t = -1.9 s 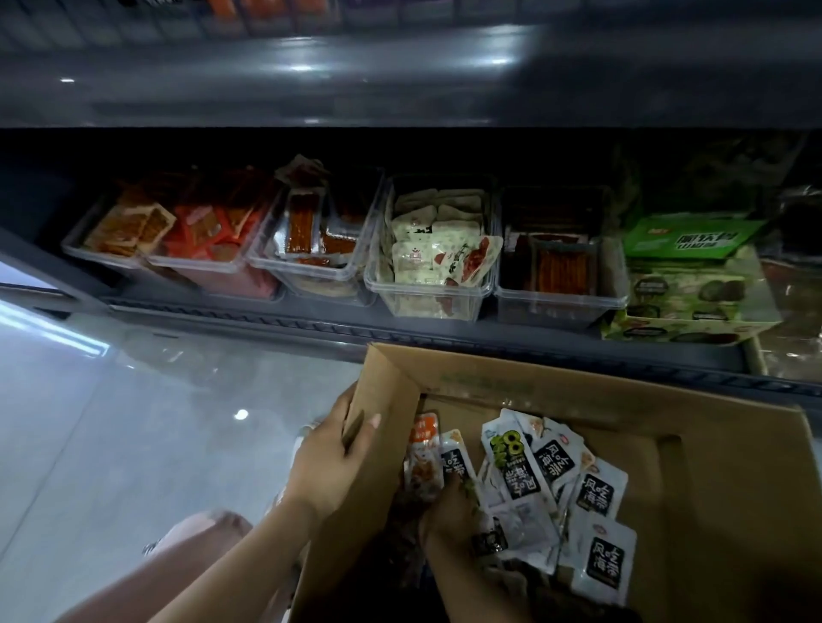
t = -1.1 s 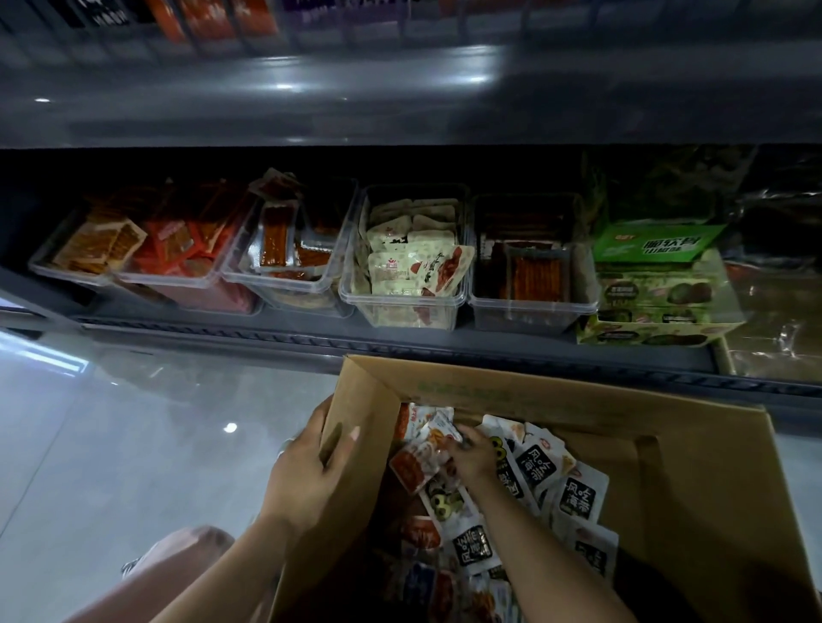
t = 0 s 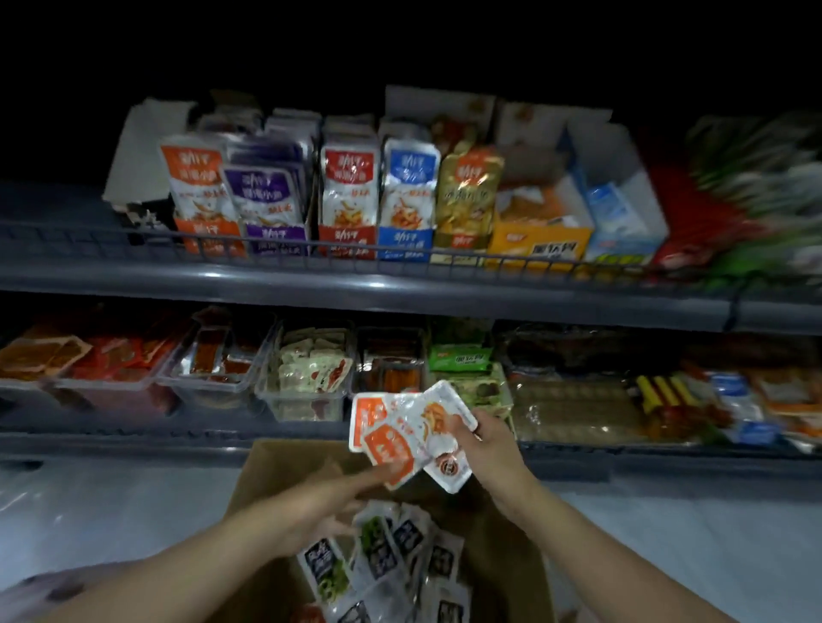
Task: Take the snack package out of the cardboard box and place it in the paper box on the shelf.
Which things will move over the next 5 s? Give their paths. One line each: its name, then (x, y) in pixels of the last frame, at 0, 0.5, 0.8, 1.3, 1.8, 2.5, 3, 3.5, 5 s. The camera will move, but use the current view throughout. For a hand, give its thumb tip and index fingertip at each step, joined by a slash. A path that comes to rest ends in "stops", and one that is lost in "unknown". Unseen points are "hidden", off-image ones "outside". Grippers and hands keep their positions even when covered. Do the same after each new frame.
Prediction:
bunch of orange-and-white snack packets: (411, 434) (418, 411) (419, 404) (491, 362) (416, 404) (245, 322) (149, 266) (123, 198) (190, 167)
left hand: (399, 461)/(359, 456) (411, 406)/(419, 406) (416, 392)/(428, 386) (384, 369)/(399, 357) (389, 380)/(411, 370) (243, 343)/(251, 301) (160, 287)/(148, 228) (122, 207)/(140, 168) (200, 242)/(202, 219)
right hand: (447, 415)/(442, 428) (417, 420)/(452, 345) (418, 393)/(430, 367) (505, 347)/(503, 340) (413, 390)/(417, 369) (247, 266)/(271, 214) (152, 244)/(140, 196) (118, 191)/(114, 156) (196, 161)/(191, 123)

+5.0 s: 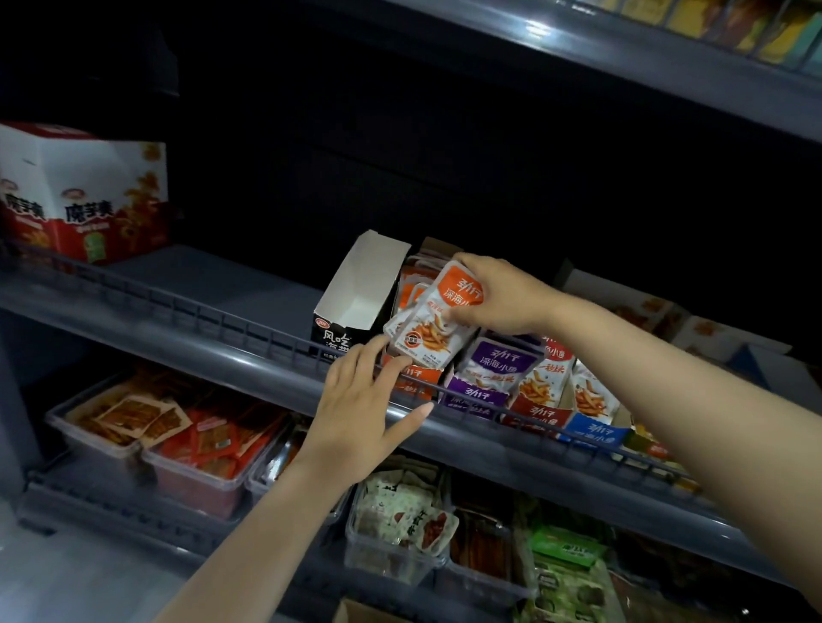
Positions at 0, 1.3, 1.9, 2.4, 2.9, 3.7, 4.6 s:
bunch of orange-and-white snack packets: (433, 319) (425, 330) stops
left hand: (431, 399)/(408, 359) (448, 405)/(424, 356) (429, 489)/(412, 411) outside outside outside outside
right hand: (439, 315)/(439, 277) (419, 331)/(431, 265) (531, 415)/(535, 337) outside outside outside outside

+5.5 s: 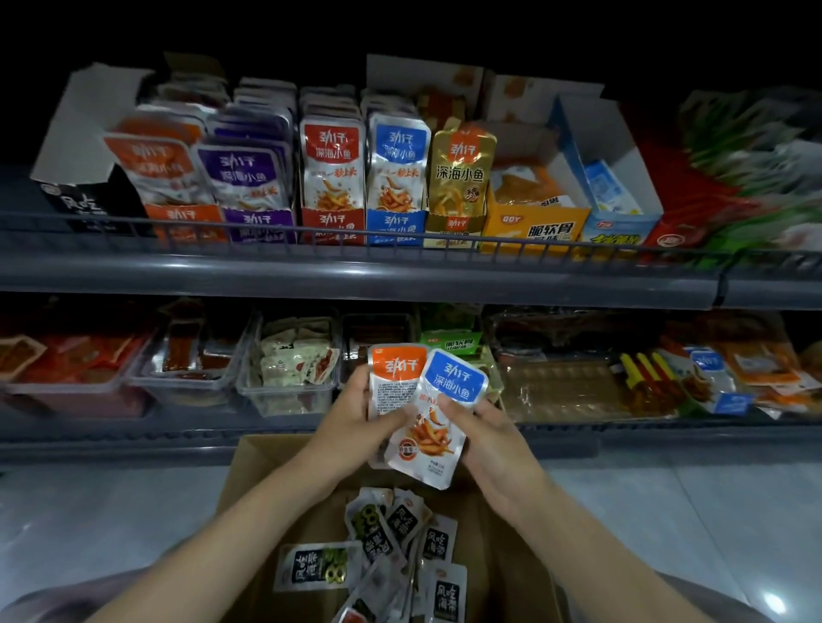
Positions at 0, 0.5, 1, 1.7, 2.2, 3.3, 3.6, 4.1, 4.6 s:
orange-and-white snack packet: (393, 392) (358, 380) (316, 265) (290, 231) (156, 210) (134, 149) (131, 146) (154, 155) (146, 164)
blue-and-white snack packet: (437, 419) (448, 391) (425, 173) (389, 165) (395, 173) stops
left hand: (419, 407)/(400, 370) (377, 344)/(381, 381) (313, 251)/(334, 253) (292, 227)/(306, 214) (172, 204)/(185, 212) (166, 230)/(150, 185) (175, 233)/(160, 194) (182, 237)/(170, 201) (191, 241)/(162, 193)
right hand: (436, 401)/(428, 392) (452, 375)/(446, 360) (440, 159)/(460, 117) (389, 156)/(388, 95) (178, 189)/(157, 148) (174, 136)/(180, 120) (150, 138)/(151, 119) (166, 141)/(178, 136) (125, 143)/(158, 159)

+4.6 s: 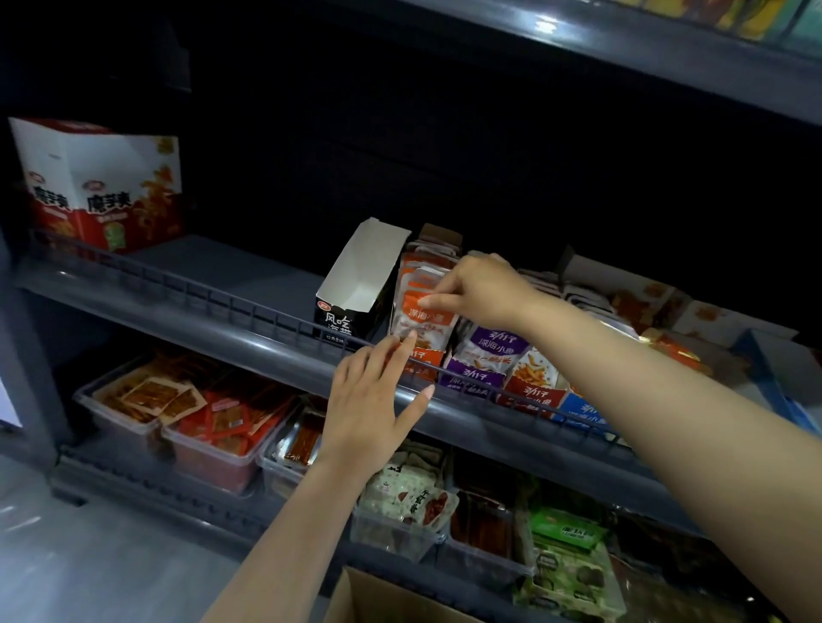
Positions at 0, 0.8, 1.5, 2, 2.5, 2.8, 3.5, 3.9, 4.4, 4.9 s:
orange-and-white snack packet: hidden outside outside outside (481, 600) (522, 559) (522, 546) (585, 600) (562, 545) (416, 392)
purple-and-white snack packet: hidden outside outside outside outside outside outside outside outside (706, 351)
left hand: (430, 386)/(408, 333) outside/(415, 564) outside/(360, 619) outside outside outside/(559, 614) (538, 572)/(557, 578) outside (597, 559)/(591, 549) (433, 379)/(444, 380)
right hand: (413, 298)/(421, 310) outside outside outside outside outside outside outside (665, 581)/(671, 568) (620, 336)/(659, 316)

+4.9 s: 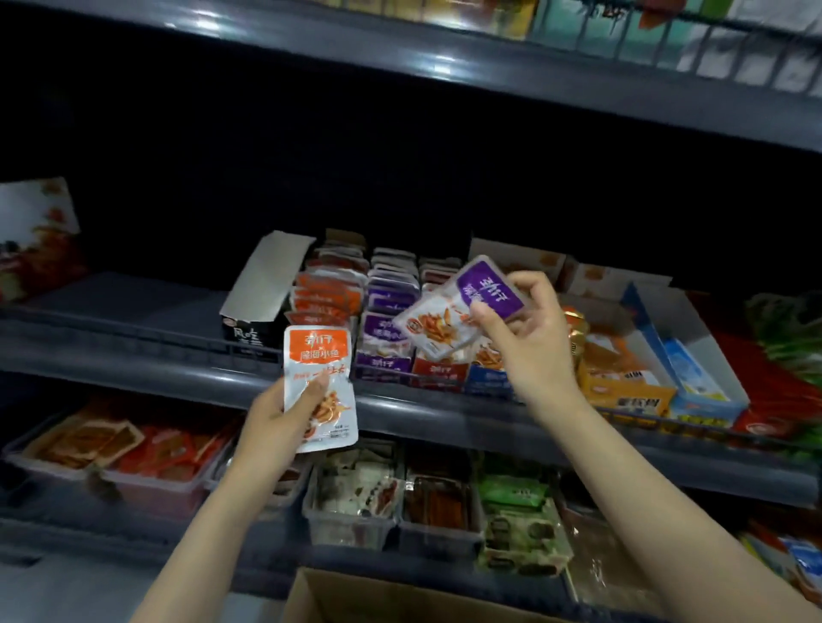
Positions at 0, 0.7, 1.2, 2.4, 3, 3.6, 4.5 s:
orange-and-white snack packet: (320, 388) (318, 385) (370, 400) (360, 399) (362, 400) (356, 400) (345, 404)
purple-and-white snack packet: (459, 308) (402, 325) (407, 332) (417, 342) (396, 329) (386, 330) (390, 339)
left hand: (324, 373)/(337, 372) (322, 372)/(336, 369) (372, 409)/(366, 343) (373, 413)/(374, 347) (373, 417)/(373, 348) (368, 418)/(364, 348) (366, 412)/(360, 353)
right hand: (472, 306)/(494, 284) (407, 322)/(424, 309) (428, 334)/(441, 326) (428, 344)/(412, 324) (418, 319)/(408, 315) (387, 329)/(382, 308) (385, 342)/(390, 325)

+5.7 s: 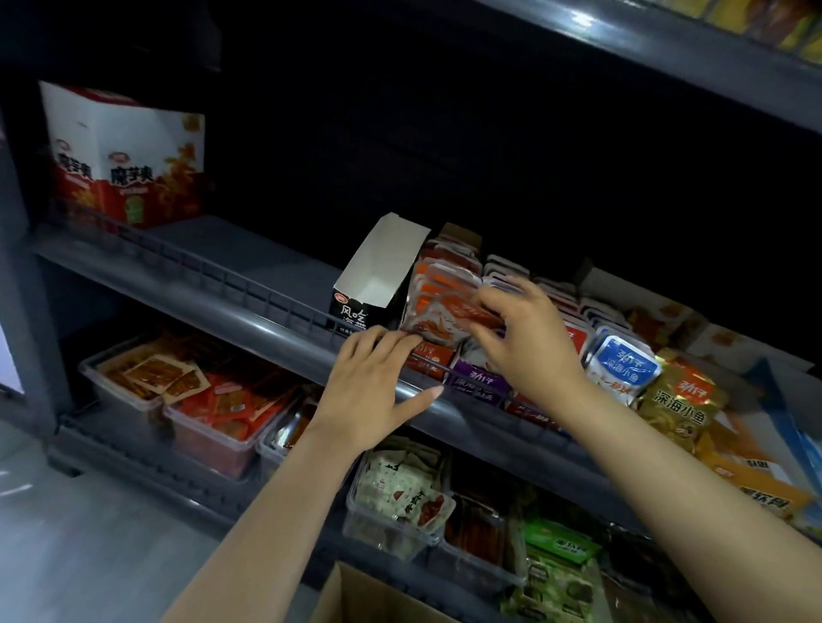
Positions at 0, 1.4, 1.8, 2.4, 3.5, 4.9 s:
left hand: (441, 386)/(418, 334) (443, 430)/(436, 395) outside/(435, 607) outside outside outside
right hand: (464, 322)/(469, 316) (552, 347)/(536, 341) outside outside outside outside

